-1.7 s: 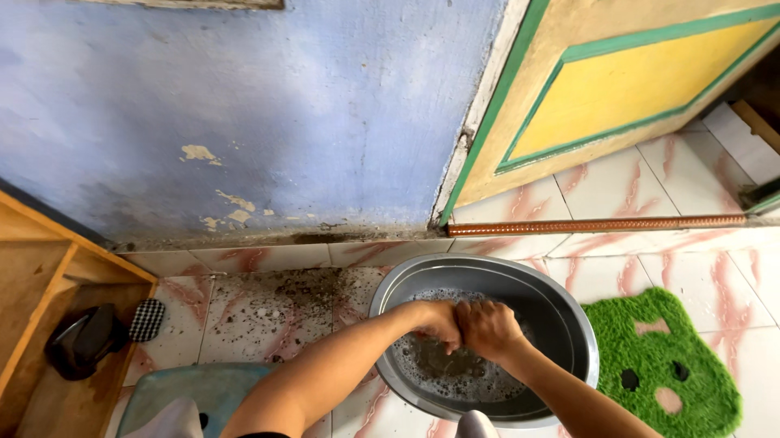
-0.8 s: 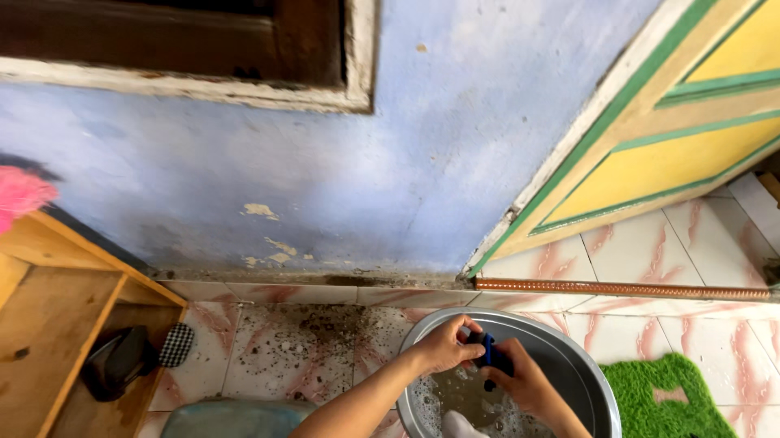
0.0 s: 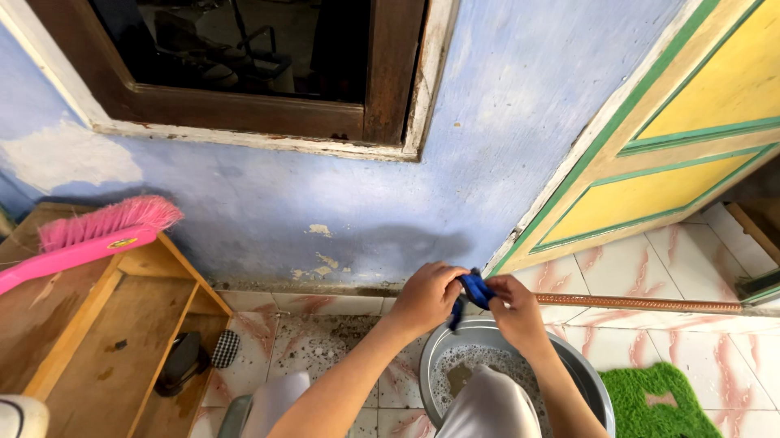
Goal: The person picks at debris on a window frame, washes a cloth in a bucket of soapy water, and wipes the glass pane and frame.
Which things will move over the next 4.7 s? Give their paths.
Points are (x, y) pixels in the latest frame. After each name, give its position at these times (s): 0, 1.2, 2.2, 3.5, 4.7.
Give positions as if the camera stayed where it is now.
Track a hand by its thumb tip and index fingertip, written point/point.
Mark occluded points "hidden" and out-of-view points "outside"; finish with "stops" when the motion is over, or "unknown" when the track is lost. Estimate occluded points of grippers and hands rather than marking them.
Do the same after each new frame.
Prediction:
dark grey cloth with blue trim: (470, 292) (405, 235) (359, 286) (326, 205) (334, 160)
left hand: (457, 283)/(465, 275) (392, 220)/(394, 225) (376, 250)/(373, 250) (296, 166)/(297, 157) (300, 159)/(294, 155)
right hand: (492, 298)/(487, 282) (421, 230)/(417, 216) (377, 279)/(370, 261) (338, 179)/(321, 147) (336, 176)/(321, 150)

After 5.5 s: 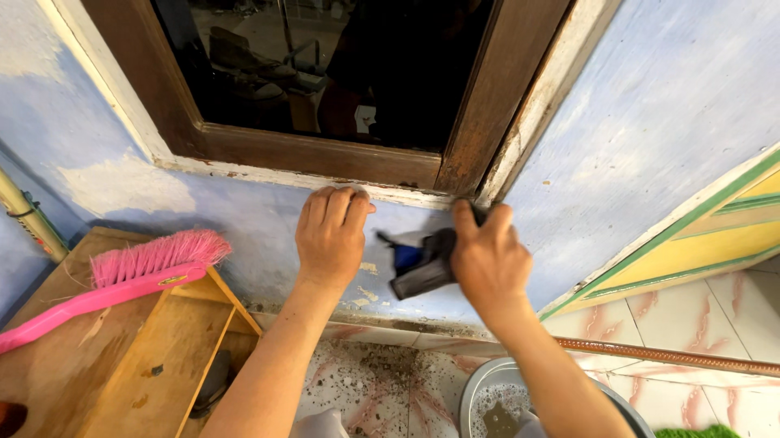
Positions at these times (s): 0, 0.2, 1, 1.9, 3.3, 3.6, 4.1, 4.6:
dark grey cloth with blue trim: (427, 260) (479, 262) (460, 270) (434, 272) (471, 248) (472, 267) (484, 213) (453, 253)
left hand: (371, 199)/(363, 199) (369, 197)/(364, 199) (361, 202)/(362, 196) (368, 201)/(360, 201) (402, 208)/(391, 206) stops
right hand: (470, 221)/(459, 196) (502, 229)/(494, 206) (395, 223)/(390, 194) (482, 226)/(469, 200) (489, 221)/(493, 177) (493, 244)/(487, 217) (506, 188)/(522, 162) (487, 235)/(484, 214)

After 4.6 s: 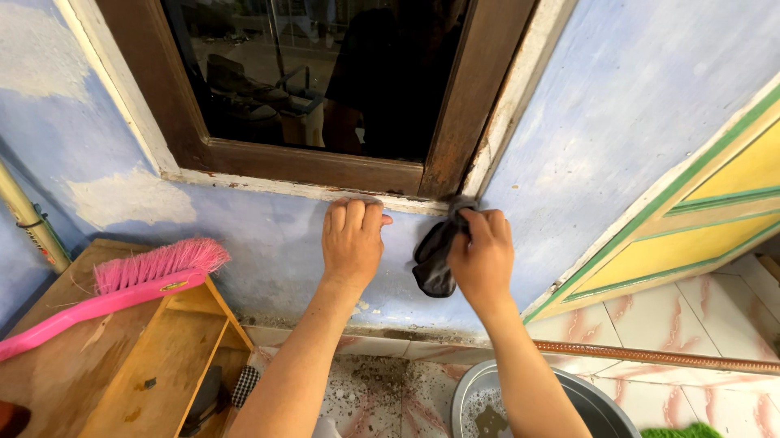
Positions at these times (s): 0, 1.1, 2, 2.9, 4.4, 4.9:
dark grey cloth with blue trim: (438, 252) (447, 235) (450, 241) (458, 224) (458, 223) (487, 206)
right hand: (467, 234)/(463, 215) (464, 228)/(462, 196) (475, 216)/(474, 177) (476, 203)/(484, 159) (485, 202)/(484, 157) (511, 186)/(537, 167)

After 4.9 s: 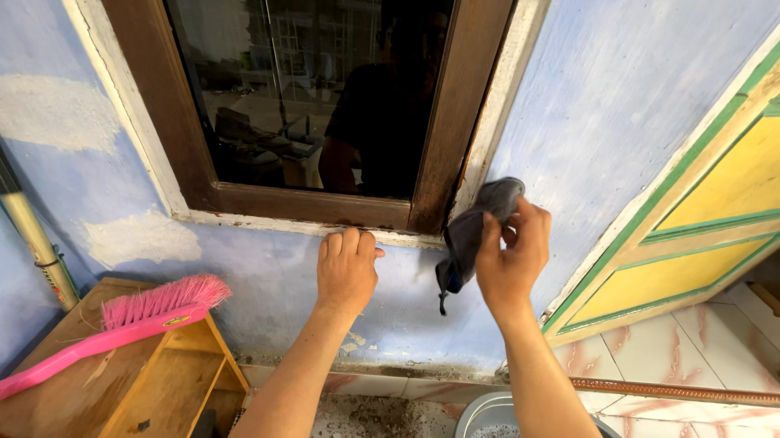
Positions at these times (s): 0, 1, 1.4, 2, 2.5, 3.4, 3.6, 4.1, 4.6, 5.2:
dark grey cloth with blue trim: (470, 232) (455, 294) (462, 192) (461, 194) (474, 214) (449, 302) (470, 311) (443, 271) (440, 269) (415, 283)
left hand: (377, 246)/(369, 246) (452, 239)/(441, 232) (391, 251)/(386, 234) (385, 246)/(375, 250) (388, 246)/(375, 252) (384, 245)/(376, 248) stops
right hand: (490, 214)/(512, 197) (450, 269)/(468, 243) (473, 175)/(486, 145) (480, 187)/(484, 148) (474, 226)/(471, 198) (457, 287)/(453, 265) (472, 290)/(485, 282) (442, 267)/(450, 248) (439, 262)/(447, 245) (421, 262)/(417, 245)

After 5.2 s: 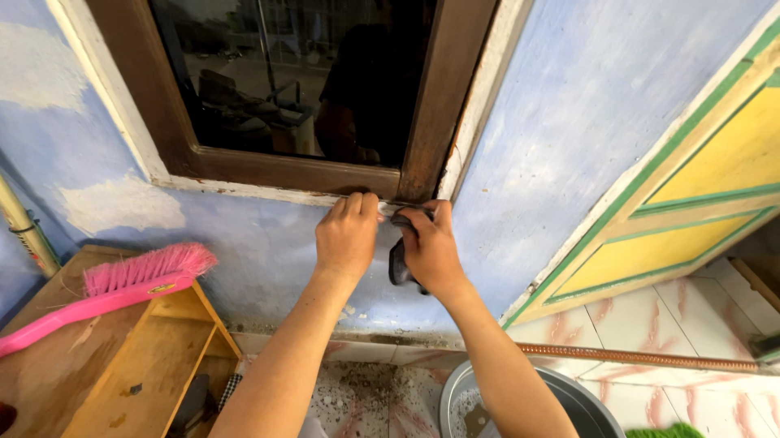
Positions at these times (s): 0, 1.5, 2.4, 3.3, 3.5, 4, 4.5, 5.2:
dark grey cloth with blue trim: (403, 253) (413, 342) (405, 300) (436, 208) (461, 140) (448, 250) (449, 247) (436, 279)
left hand: (374, 212)/(369, 215) (430, 314)/(419, 328) (397, 289)/(392, 300) (448, 209)/(434, 189) (469, 151)/(453, 124) (460, 187)/(456, 172) (454, 182)/(450, 170) (442, 206)/(439, 195)
right hand: (410, 232)/(407, 215) (451, 310)/(450, 310) (419, 317)/(424, 299) (463, 222)/(452, 206) (513, 163)/(520, 130) (505, 147)/(520, 109) (500, 200)/(509, 171) (487, 206)/(503, 172)

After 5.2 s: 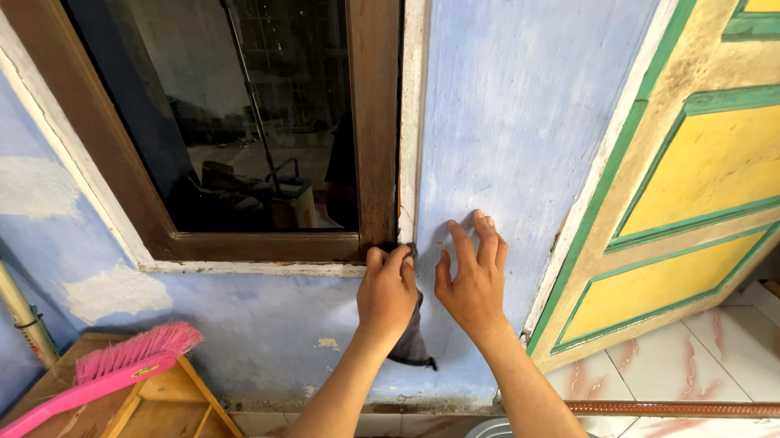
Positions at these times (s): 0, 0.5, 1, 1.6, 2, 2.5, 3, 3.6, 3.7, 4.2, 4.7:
dark grey cloth with blue trim: (412, 331) (383, 260) (400, 270) (393, 338) (397, 266) (408, 271) (405, 272) (392, 315) (394, 321) (406, 363) outside
left hand: (410, 260)/(408, 250) (386, 280)/(390, 264) (401, 284)/(409, 269) (392, 286)/(407, 262) (401, 277)/(399, 269) (407, 287)/(406, 269) (403, 292)/(413, 269) (386, 302)/(376, 286) (377, 302)/(376, 288) (357, 332)/(353, 305) (387, 367)/(387, 360)
right hand: (449, 256)/(454, 225) (452, 257)/(455, 224) (450, 258)/(457, 223) (448, 266)/(454, 232) (443, 286)/(444, 255) (440, 282)/(447, 254) (440, 285)/(445, 253) (410, 323)/(423, 289) (405, 337)/(413, 316) (425, 343)/(422, 337) (419, 366)/(418, 360)

